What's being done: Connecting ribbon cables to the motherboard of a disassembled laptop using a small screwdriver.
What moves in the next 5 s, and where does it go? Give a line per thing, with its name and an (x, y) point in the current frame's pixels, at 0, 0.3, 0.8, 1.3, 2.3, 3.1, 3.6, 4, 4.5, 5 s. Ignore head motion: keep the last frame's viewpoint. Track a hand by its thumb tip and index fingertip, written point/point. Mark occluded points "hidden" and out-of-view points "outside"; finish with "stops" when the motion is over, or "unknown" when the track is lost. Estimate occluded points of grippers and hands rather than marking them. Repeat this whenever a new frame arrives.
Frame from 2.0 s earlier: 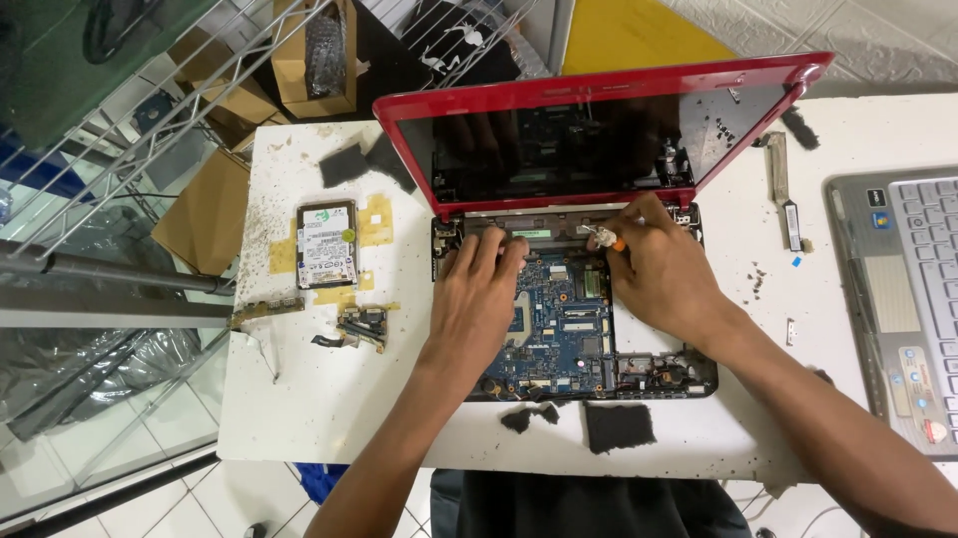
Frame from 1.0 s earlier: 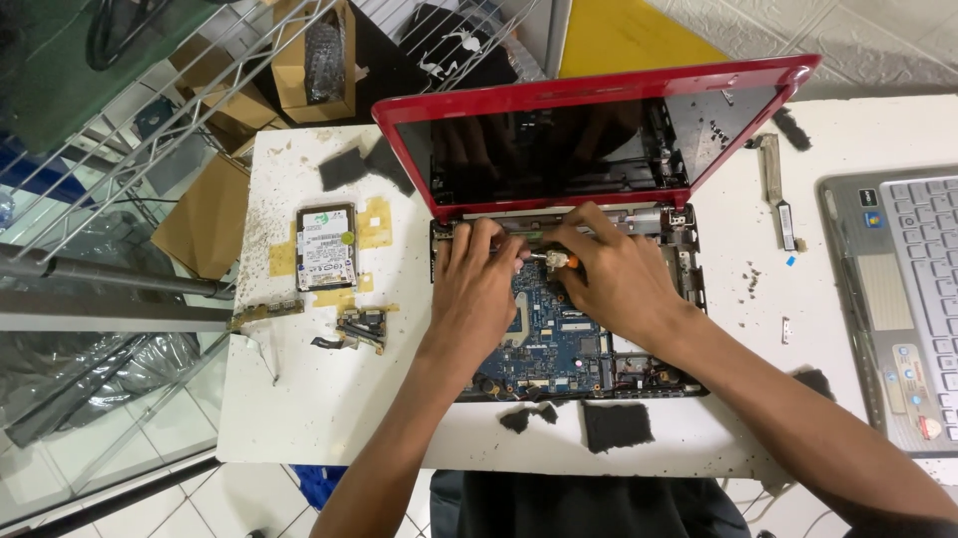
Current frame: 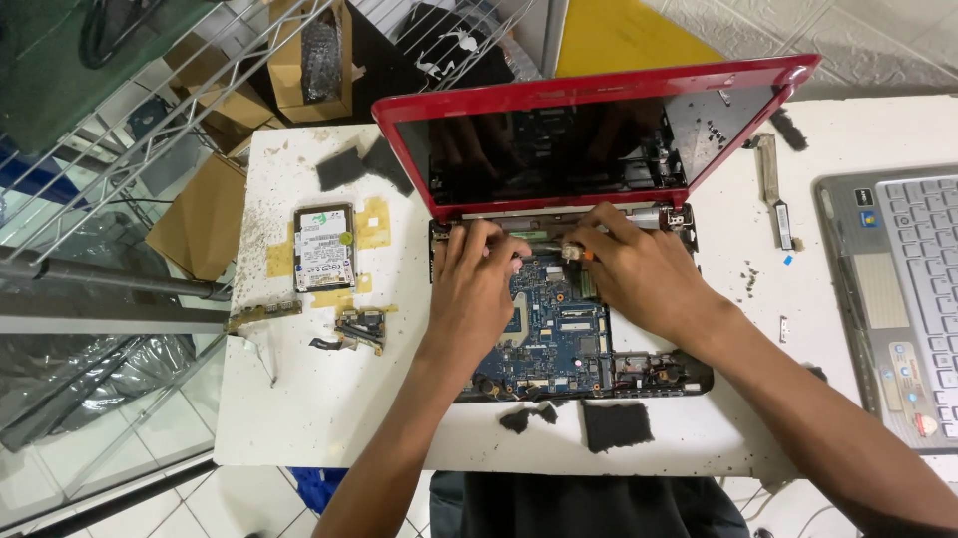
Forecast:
small screwdriver with orange and black handle: (585, 256) (620, 255) (609, 255) (615, 255) (645, 248) (648, 254) (644, 258) stops
left hand: (510, 268)/(520, 265) (520, 278)/(552, 262) (539, 286)/(567, 261) (545, 290)/(577, 263) (561, 290)/(580, 260) (601, 248)/(597, 252) (598, 255)/(597, 260) (570, 259)/(595, 260) (572, 259)/(605, 260) (564, 262)/(600, 261)
right hand: (596, 259)/(577, 246) (606, 261)/(601, 243) (606, 265)/(591, 241) (620, 264)/(604, 244) (636, 255)/(634, 253) (633, 256)/(635, 262) (617, 268)/(628, 278) (616, 265)/(632, 274) (611, 267)/(632, 268) (621, 271)/(623, 273)

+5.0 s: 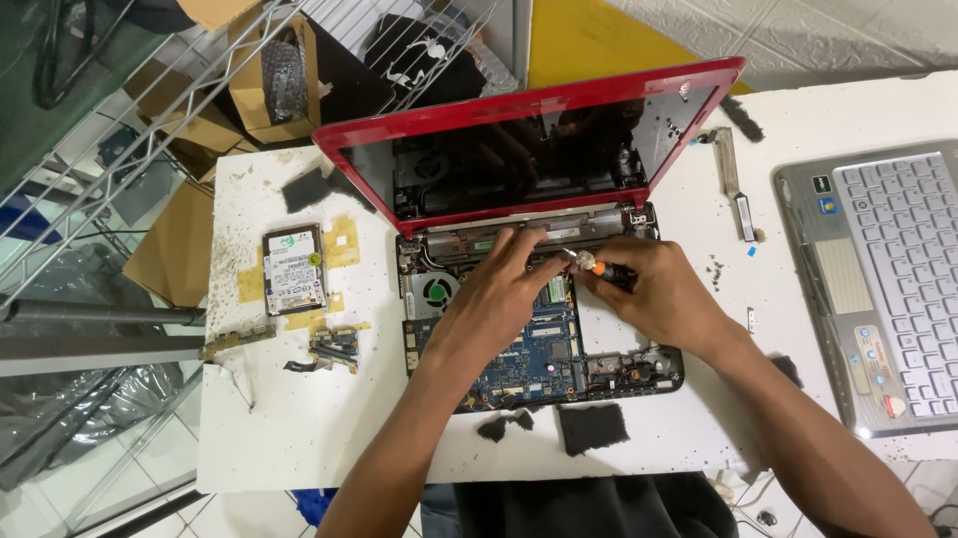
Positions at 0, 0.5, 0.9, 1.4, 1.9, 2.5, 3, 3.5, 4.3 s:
small screwdriver with orange and black handle: (597, 267) (623, 238) (616, 249) (599, 264) (597, 267) (594, 263) (588, 256) (594, 248) (595, 245)
right hand: (576, 279)/(579, 281) (605, 261)/(607, 268) (597, 259)/(596, 264) (583, 276)/(576, 279) (581, 283)/(581, 287) (564, 279)/(580, 284) (563, 281)/(593, 295) (564, 290)/(568, 282) (563, 285)/(562, 278)

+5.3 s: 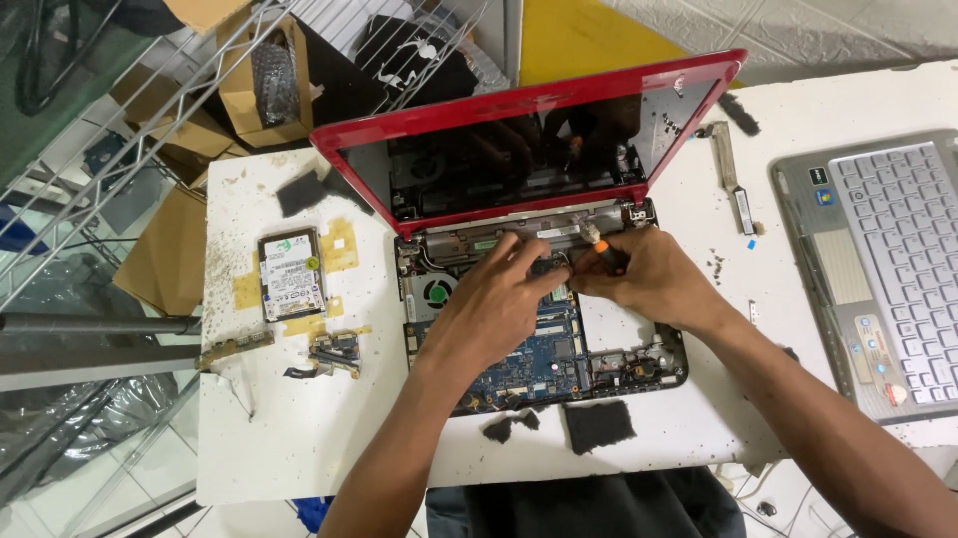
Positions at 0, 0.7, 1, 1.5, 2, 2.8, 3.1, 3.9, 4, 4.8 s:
small screwdriver with orange and black handle: (600, 247) (597, 246) (597, 245) (604, 247) (600, 246) (597, 244) (602, 244) (668, 239) (675, 246) (689, 267)
right hand: (573, 287)/(574, 281) (566, 284)/(569, 279) (564, 285)/(570, 279) (577, 282)/(575, 280) (572, 285)/(573, 279) (558, 284)/(571, 276) (564, 281)/(576, 275) (631, 244)/(624, 280) (639, 254)/(641, 276) (664, 282)/(694, 298)

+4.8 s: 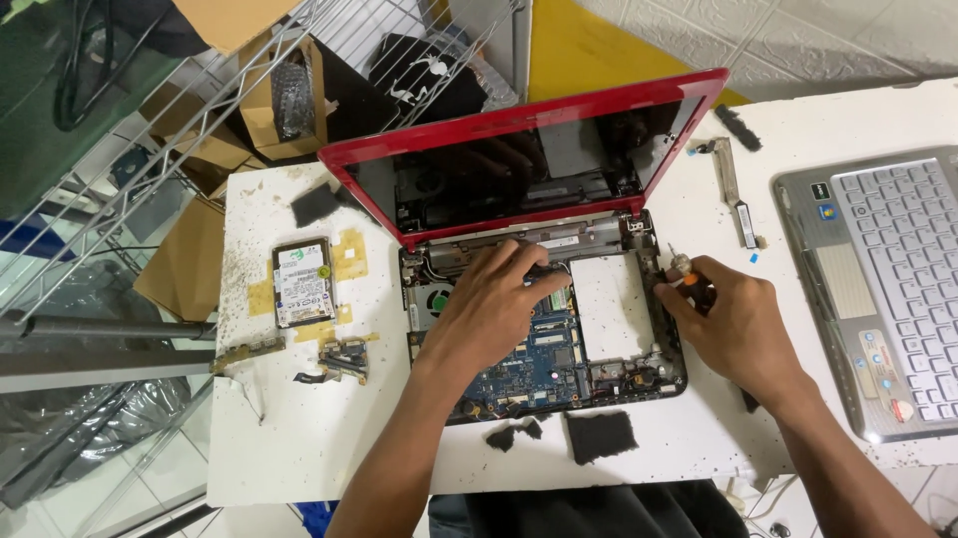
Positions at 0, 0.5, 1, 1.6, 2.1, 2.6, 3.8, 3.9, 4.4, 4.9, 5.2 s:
left hand: (508, 297)/(559, 279) (510, 293)/(559, 277) (522, 282)/(568, 279) (521, 275)/(573, 283) (512, 282)/(559, 274) (516, 281)/(570, 279) (514, 295)/(565, 279) (517, 290)/(566, 271) (515, 289)/(565, 276) (535, 310)/(566, 283) (538, 301)/(572, 276)

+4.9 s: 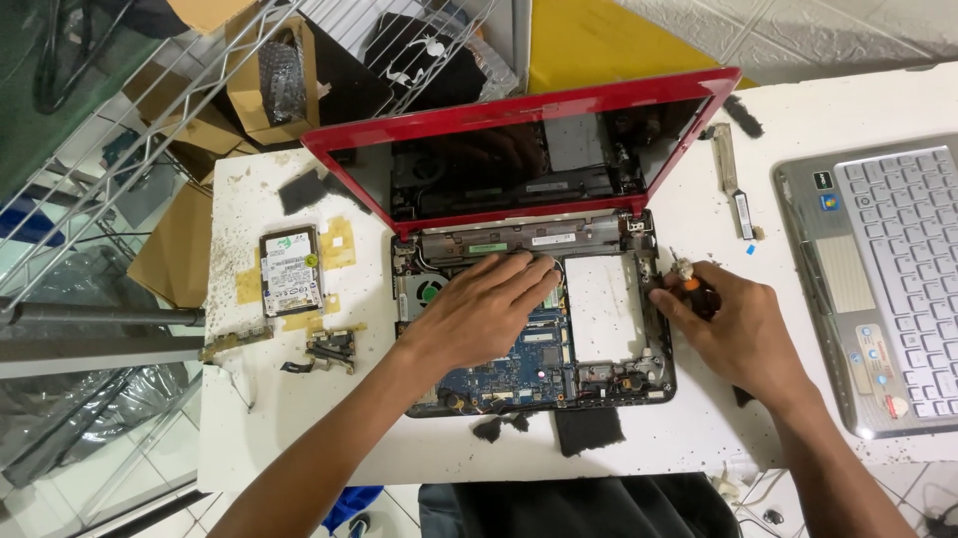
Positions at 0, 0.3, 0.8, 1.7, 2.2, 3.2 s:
small screwdriver with orange and black handle: (690, 284) (691, 283) (693, 286) (690, 287) (689, 287) (629, 329)
left hand: (524, 301)/(555, 275) (526, 293)/(561, 268) (532, 308)/(558, 283) (536, 271)/(555, 275) (527, 276)/(557, 272) (338, 215)/(323, 201)
right hand: (659, 302)/(676, 301) (661, 302)/(675, 304) (660, 301)/(676, 300) (660, 305)/(672, 300) (661, 306)/(677, 304) (614, 337)/(592, 307)

